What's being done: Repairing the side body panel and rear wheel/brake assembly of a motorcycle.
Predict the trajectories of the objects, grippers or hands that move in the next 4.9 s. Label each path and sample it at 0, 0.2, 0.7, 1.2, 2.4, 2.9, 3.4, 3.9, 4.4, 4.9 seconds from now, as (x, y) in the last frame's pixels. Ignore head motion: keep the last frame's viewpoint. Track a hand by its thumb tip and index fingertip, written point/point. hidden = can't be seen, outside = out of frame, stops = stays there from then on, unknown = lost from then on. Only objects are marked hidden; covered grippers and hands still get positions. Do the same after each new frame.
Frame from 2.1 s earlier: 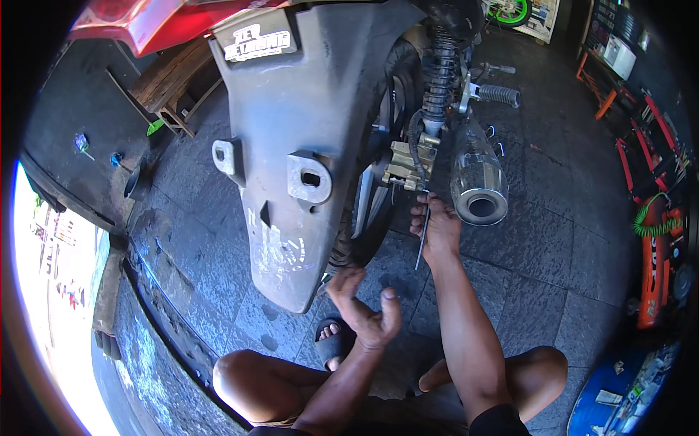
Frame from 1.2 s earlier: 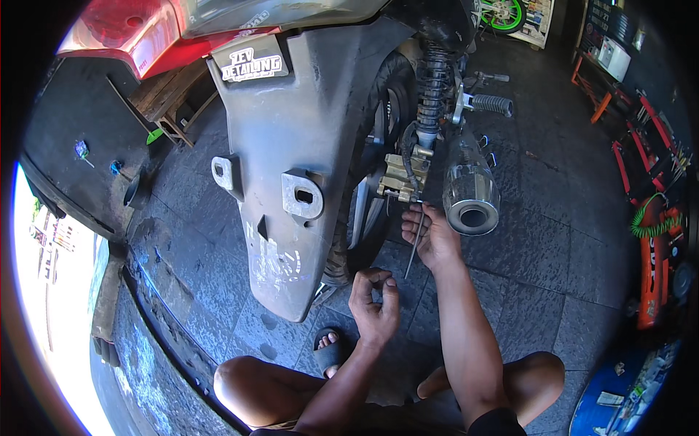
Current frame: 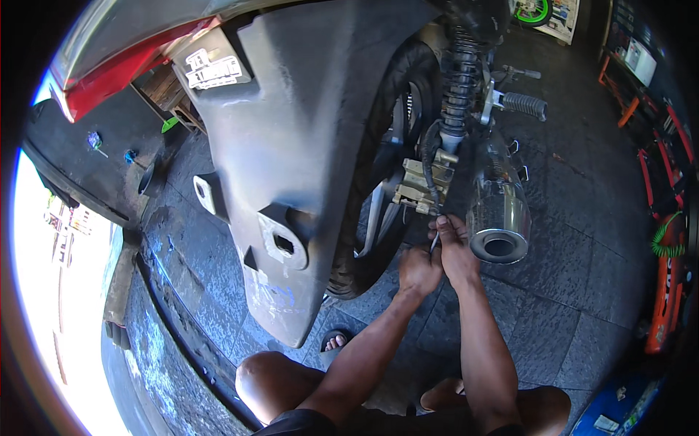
long metal hex key: (435, 241) (432, 236) (436, 239) (439, 241) (434, 240) (434, 244) (444, 236) (449, 240) (455, 243) (446, 246)
left hand: (438, 246)/(435, 253) (437, 238)/(432, 245) (446, 216)/(446, 218) (444, 254)/(438, 259) (425, 259)/(419, 268) (431, 253)/(421, 262) (446, 250)/(435, 251) (450, 219)/(444, 225) (457, 263)/(451, 286) (444, 264)/(440, 291)
right hand: (438, 218)/(430, 224) (435, 216)/(428, 223) (434, 223)/(434, 215) (449, 210)/(442, 213) (445, 211)/(438, 214) (453, 209)/(444, 212) (441, 221)/(434, 222) (444, 221)/(448, 217) (458, 213)/(449, 225) (454, 213)/(444, 228)

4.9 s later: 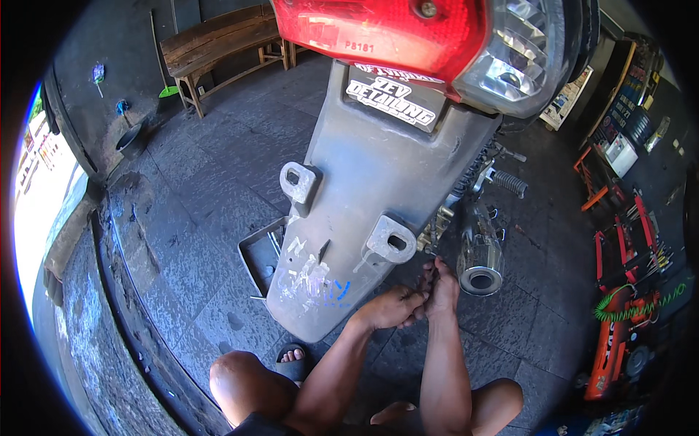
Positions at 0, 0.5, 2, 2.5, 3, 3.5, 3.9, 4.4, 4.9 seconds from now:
long metal hex key: (427, 280) (429, 277) hidden hidden (457, 280) (452, 263) stops
left hand: (425, 293)/(417, 316) (429, 291)/(418, 317) (417, 290)/(416, 306) (426, 257)/(420, 262) (440, 272)/(441, 271) (434, 250)/(438, 255) (446, 258)/(450, 261) (453, 259)/(459, 265) (451, 261)/(458, 265)
right hand: (437, 255)/(426, 266) (438, 255)/(429, 265) (434, 255)/(426, 266) (430, 257)/(433, 252) (476, 281)/(473, 289) (480, 274)/(479, 280) (475, 274)/(475, 277) (473, 287)/(464, 293) (470, 288)/(466, 286)

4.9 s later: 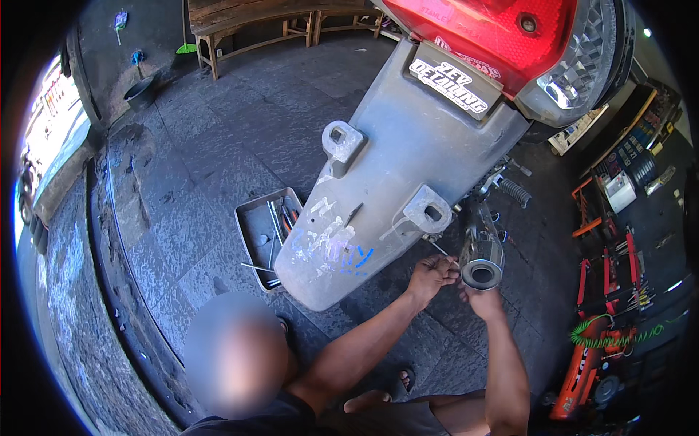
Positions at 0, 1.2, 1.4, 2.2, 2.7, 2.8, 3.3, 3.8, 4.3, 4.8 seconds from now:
long metal hex key: (448, 256) (452, 265) (452, 263) (456, 262) (461, 282) (460, 282) (460, 283) (423, 269) (401, 262) hidden
left hand: (449, 256)/(455, 261) (443, 247)/(446, 253) (445, 248)/(448, 251) (432, 242)/(433, 242) (436, 248)/(437, 246) (436, 249)/(437, 247) (439, 247)/(442, 248) (385, 314)/(376, 316) (389, 241)/(389, 238) (397, 233)/(395, 227)
right hand: (463, 285)/(459, 283) (463, 286)/(464, 273) (463, 282)/(465, 271) (471, 289)/(474, 281) (473, 301)/(473, 299) (472, 301)/(472, 300) (473, 303)/(473, 303) (426, 292)/(422, 298) (398, 268)/(390, 272) (394, 250)/(385, 248)

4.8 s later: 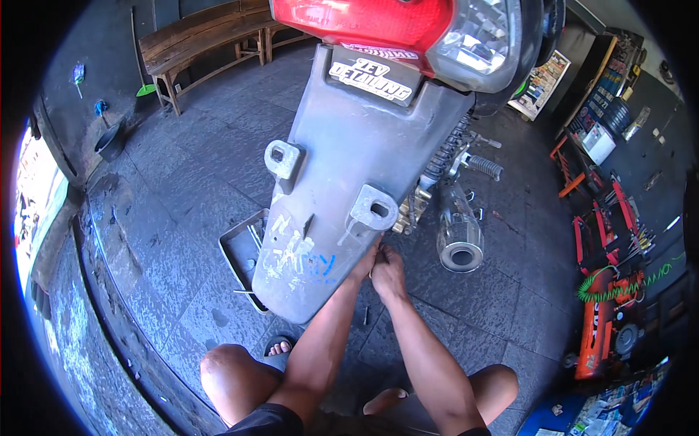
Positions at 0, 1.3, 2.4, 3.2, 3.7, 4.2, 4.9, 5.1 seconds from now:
long metal hex key: hidden hidden (371, 237) (436, 286) (424, 280) hidden hidden hidden
left hand: (378, 233)/(375, 226) (187, 259)/(191, 258) (358, 211)/(354, 206) (399, 230)/(390, 230) (391, 229)/(385, 227) (394, 237)/(387, 234) (383, 238)/(384, 231) (380, 237)/(381, 231)
right hand: (378, 249)/(369, 250) (397, 259)/(397, 245) (394, 281)/(392, 278) (431, 303)/(431, 299) (420, 294)/(415, 293) (384, 266)/(381, 260) (384, 247)/(374, 245) (382, 247)/(372, 249)

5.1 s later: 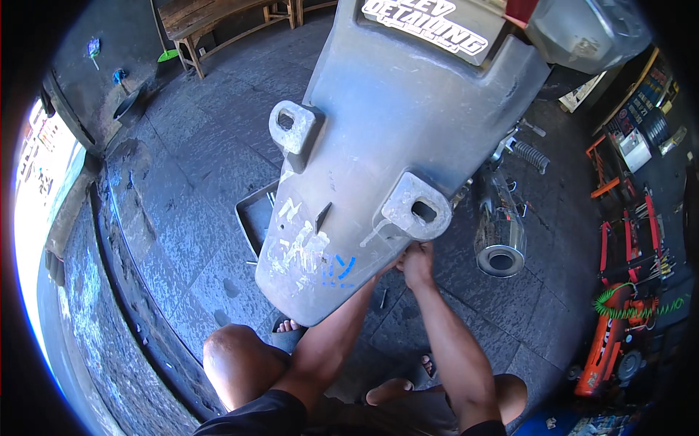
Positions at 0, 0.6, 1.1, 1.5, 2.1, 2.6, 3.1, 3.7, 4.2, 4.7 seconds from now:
long metal hex key: hidden hidden hidden hidden hidden hidden (413, 266) (420, 272) (446, 253) hidden
left hand: (408, 220)/(410, 212) (406, 225)/(405, 220) (410, 224)/(409, 218) (416, 224)/(413, 217) (415, 229)/(412, 219) (420, 223)/(417, 215) (421, 212)/(413, 210) (418, 209)/(412, 207) (420, 212)/(413, 209) (447, 225)/(399, 191)
right hand: (410, 230)/(398, 231) (413, 232)/(402, 229) (404, 230)/(391, 229) (409, 233)/(400, 229) (408, 238)/(400, 231) (401, 234)/(396, 236) (404, 267)/(398, 277) (407, 281)/(401, 289) (433, 255)/(424, 265) (461, 200)/(449, 210)

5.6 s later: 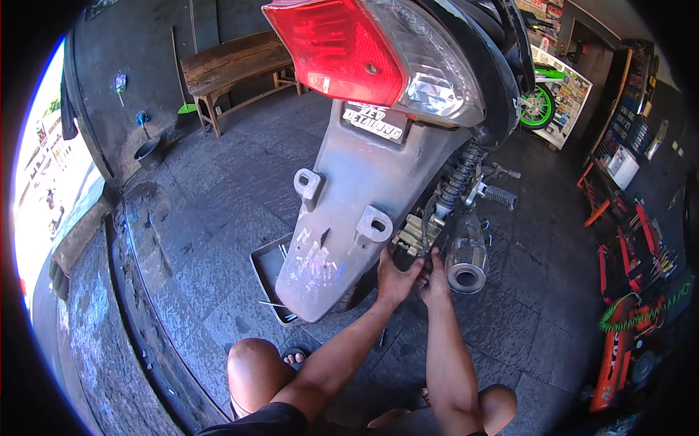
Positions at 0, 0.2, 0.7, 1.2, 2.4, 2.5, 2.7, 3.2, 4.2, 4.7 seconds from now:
long metal hex key: hidden (422, 282) (422, 285) (426, 284) hidden hidden hidden (416, 280) (425, 292) (422, 321)
left hand: (418, 259)/(391, 239) (393, 247)/(392, 241) (394, 247)/(395, 243) (396, 250)/(393, 248) (421, 249)/(373, 232) (419, 253)/(372, 233) (425, 254)/(376, 235) (391, 248)/(391, 242) (386, 250)/(387, 246) (385, 249)/(389, 244)
right hand: (436, 247)/(430, 256) (432, 249)/(430, 257) (432, 250)/(431, 259) (436, 250)/(433, 258) (435, 231)/(424, 241) (434, 232)/(422, 242) (434, 232)/(423, 242) (434, 241)/(417, 248) (438, 250)/(421, 254) (421, 297)/(417, 295)

